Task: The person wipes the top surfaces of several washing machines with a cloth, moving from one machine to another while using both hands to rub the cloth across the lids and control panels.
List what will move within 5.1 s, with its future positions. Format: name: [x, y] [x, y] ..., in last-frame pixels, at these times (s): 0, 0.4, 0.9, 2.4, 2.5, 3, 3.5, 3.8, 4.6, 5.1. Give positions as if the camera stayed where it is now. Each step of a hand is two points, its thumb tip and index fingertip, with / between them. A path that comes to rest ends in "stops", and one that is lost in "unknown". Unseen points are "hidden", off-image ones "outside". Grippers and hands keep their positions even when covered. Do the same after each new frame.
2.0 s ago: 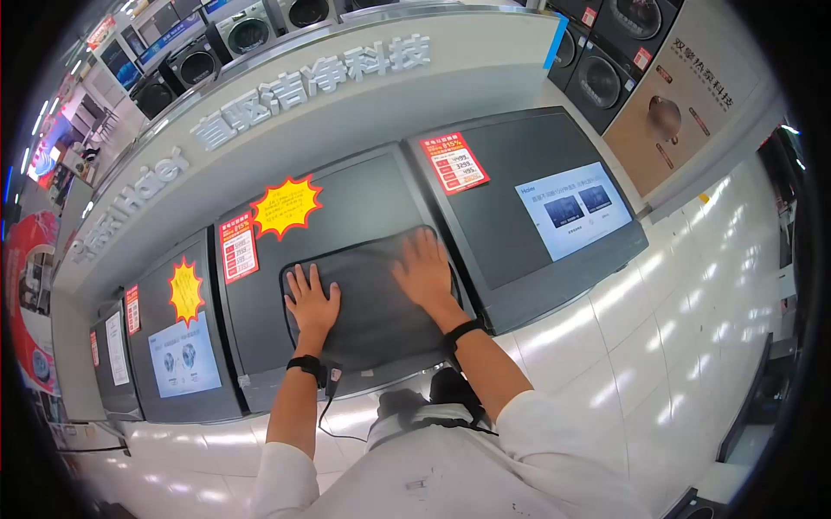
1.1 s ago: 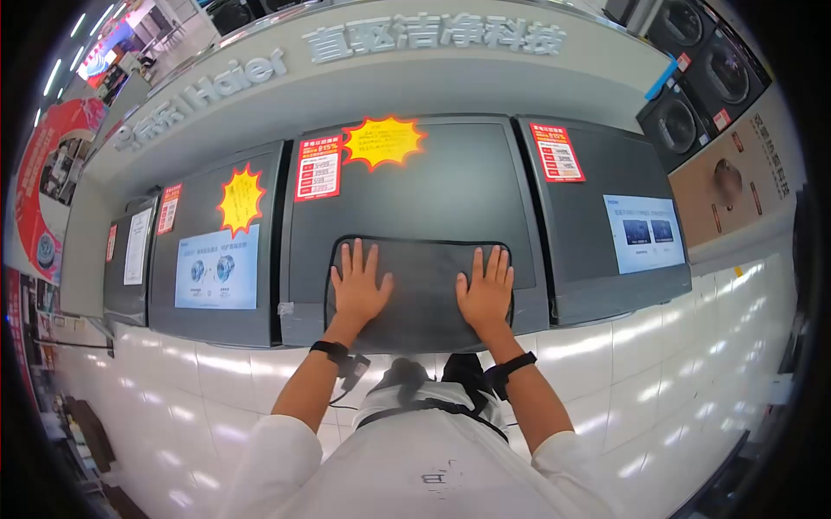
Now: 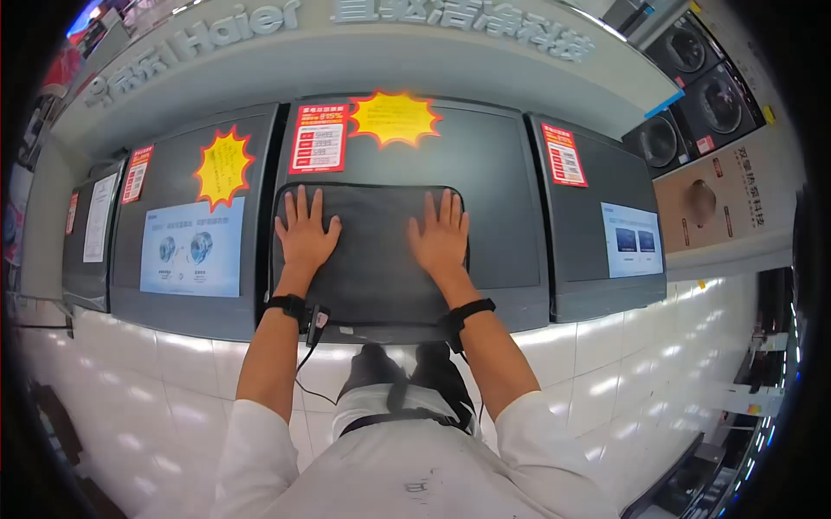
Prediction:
gray and yellow cleaning cloth: [371, 254] [461, 270] [580, 293] [637, 282] [629, 281] [618, 286] [638, 278] [617, 273] [636, 267] [637, 266]
left hand: [335, 222]/[318, 192] [432, 247]/[411, 217] [567, 292]/[559, 264] [634, 284]/[630, 260] [621, 281]/[616, 257] [598, 287]/[589, 262] [633, 279]/[629, 255] [604, 269]/[597, 243] [628, 253]/[620, 229] [630, 252]/[622, 228]
right hand: [415, 221]/[435, 194] [500, 236]/[513, 210] [594, 288]/[604, 265] [650, 281]/[658, 267] [642, 281]/[651, 265] [631, 283]/[638, 262] [649, 268]/[657, 253] [631, 262]/[640, 244] [650, 250]/[654, 236] [652, 248]/[654, 234]

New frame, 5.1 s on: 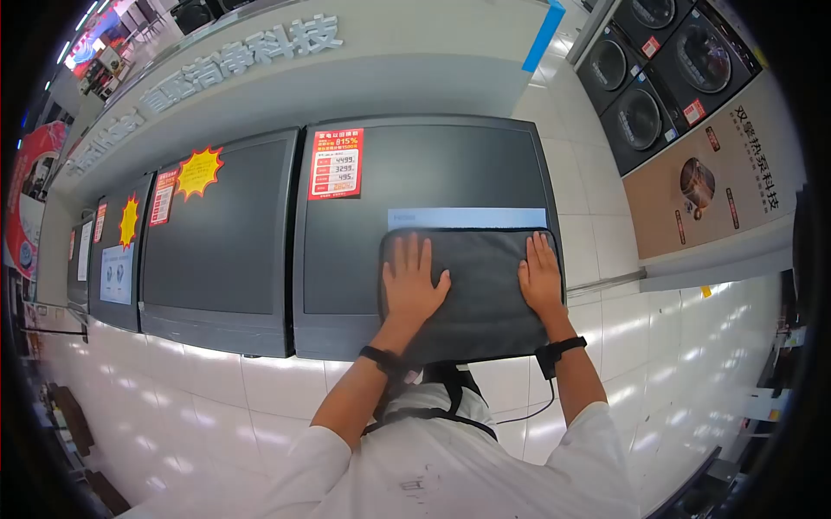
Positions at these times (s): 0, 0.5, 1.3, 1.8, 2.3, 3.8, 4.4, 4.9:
gray and yellow cleaning cloth: [473, 295] [421, 293] [424, 284] [467, 277] [456, 264] [465, 254] [462, 243] [466, 221]
left hand: [445, 275]/[426, 241] [386, 274]/[368, 241] [388, 263]/[371, 230] [438, 257]/[421, 223] [426, 244]/[409, 210] [434, 229]/[420, 197] [433, 216]/[416, 185] [436, 198]/[420, 167]
right hand: [523, 264]/[531, 240] [473, 260]/[486, 233] [474, 253]/[486, 224] [518, 249]/[530, 224] [506, 230]/[518, 206] [512, 224]/[525, 202] [513, 210]/[522, 189] [516, 189]/[522, 170]

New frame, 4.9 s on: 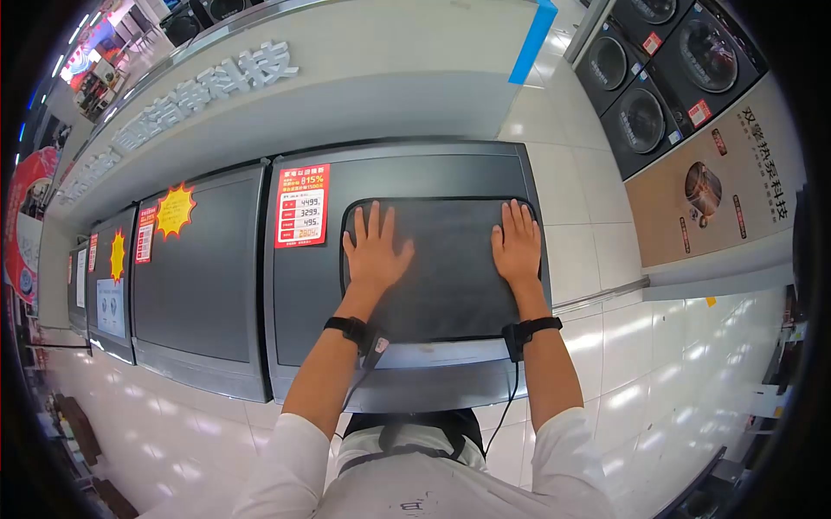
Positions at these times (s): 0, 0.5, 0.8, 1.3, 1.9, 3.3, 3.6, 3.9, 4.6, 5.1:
gray and yellow cleaning cloth: [441, 269] [444, 234] [444, 217] [442, 212] [416, 214] [401, 335] [363, 364] [349, 381] [463, 379] [449, 354]
left hand: [407, 244]/[389, 210] [409, 207]/[392, 176] [409, 191]/[391, 163] [409, 187]/[391, 159] [383, 188]/[365, 160] [362, 314]/[341, 280] [328, 354]/[306, 323] [317, 381]/[296, 354] [433, 398]/[429, 364] [419, 341]/[416, 317]
right hand: [499, 229]/[507, 206] [496, 196]/[506, 175] [493, 180]/[502, 160] [491, 172]/[502, 154] [468, 173]/[478, 153] [455, 291]/[468, 264] [417, 332]/[426, 303] [398, 362]/[400, 335] [509, 370]/[523, 346] [490, 319]/[508, 290]

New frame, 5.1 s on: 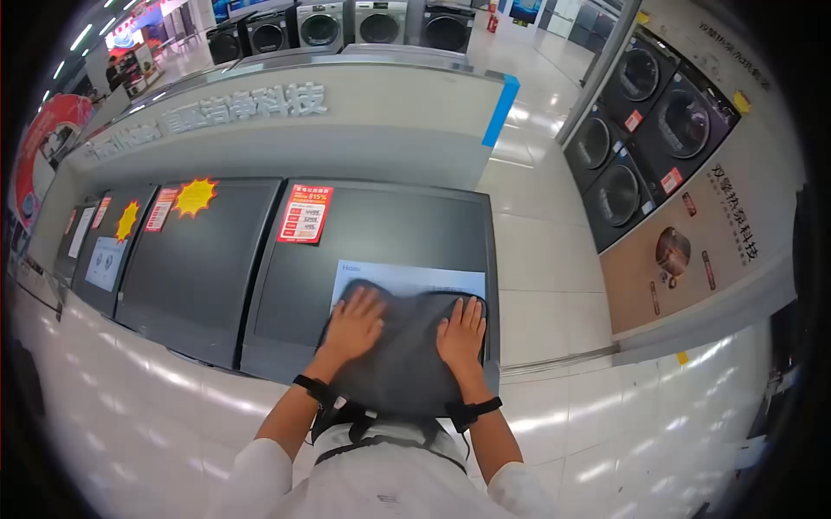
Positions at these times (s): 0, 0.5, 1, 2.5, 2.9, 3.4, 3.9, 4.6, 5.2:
gray and yellow cleaning cloth: [404, 348] [403, 363] [394, 376] [411, 375] [380, 376] [377, 372] [422, 372] [368, 366] [418, 360]
left hand: [380, 328]/[380, 309] [363, 366]/[362, 339] [378, 367]/[371, 349] [384, 373]/[386, 350] [351, 364]/[345, 340] [372, 330]/[370, 304] [402, 375]/[412, 356] [364, 325]/[369, 303] [398, 370]/[401, 348]
right hand: [443, 325]/[461, 302] [445, 357]/[455, 332] [414, 354]/[417, 332] [449, 361]/[449, 342] [402, 352]/[397, 332] [409, 371]/[402, 355] [434, 329]/[438, 304] [391, 382]/[389, 369] [411, 307]/[419, 283]

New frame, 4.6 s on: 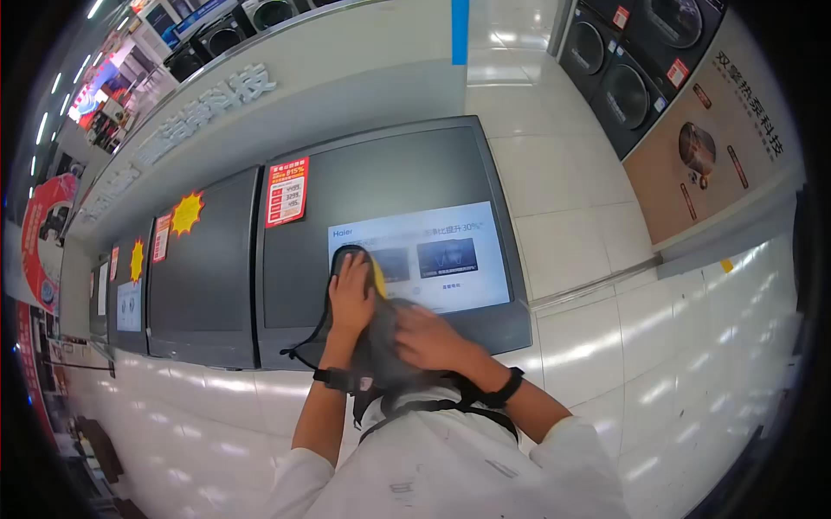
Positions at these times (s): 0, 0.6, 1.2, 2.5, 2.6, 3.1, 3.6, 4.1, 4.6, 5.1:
gray and yellow cleaning cloth: [379, 335] [432, 317] [378, 337] [418, 338] [394, 339] [310, 361] [316, 346] [288, 357] [290, 366] [306, 361]
left hand: [368, 291]/[367, 266] [412, 332]/[411, 308] [351, 313]/[334, 285] [397, 344]/[402, 317] [370, 342]/[373, 315] [295, 358]/[292, 332] [296, 354]/[295, 328] [273, 360]/[252, 332] [278, 380]/[262, 348] [298, 390]/[291, 363]
right hand: [405, 348]/[400, 334] [413, 259]/[416, 231] [403, 328]/[396, 297] [450, 297]/[452, 259] [426, 294]/[428, 260] [339, 356]/[324, 330] [345, 321]/[342, 293] [304, 348]/[298, 325] [309, 348]/[299, 324] [330, 344]/[315, 320]

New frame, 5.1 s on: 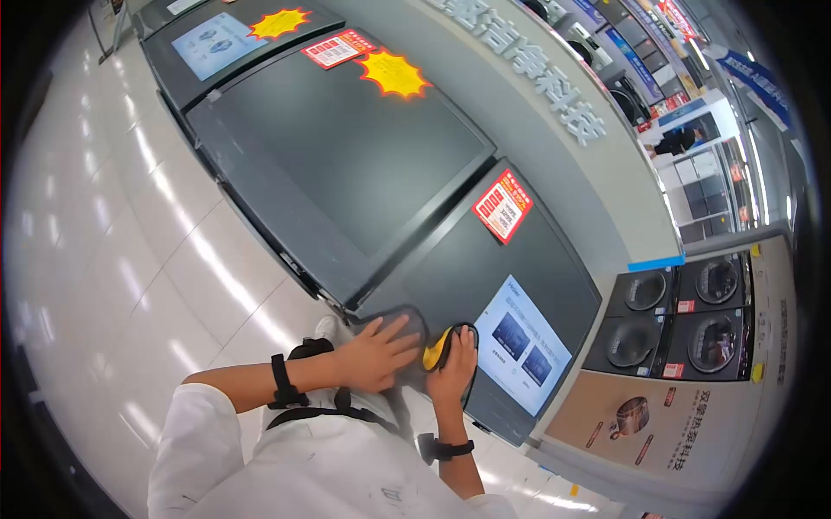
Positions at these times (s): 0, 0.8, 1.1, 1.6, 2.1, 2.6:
gray and yellow cleaning cloth: [415, 356] [393, 332] [402, 345] [402, 345] [434, 357] [425, 336]
left hand: [389, 374]/[413, 352] [372, 347]/[388, 332] [383, 348]/[393, 339] [401, 373]/[413, 362] [454, 371]/[462, 353] [405, 328]/[416, 306]
right hand: [438, 355]/[453, 332] [408, 328]/[424, 299] [424, 349]/[436, 321] [423, 358]/[448, 331] [460, 373]/[492, 351] [453, 350]/[472, 329]

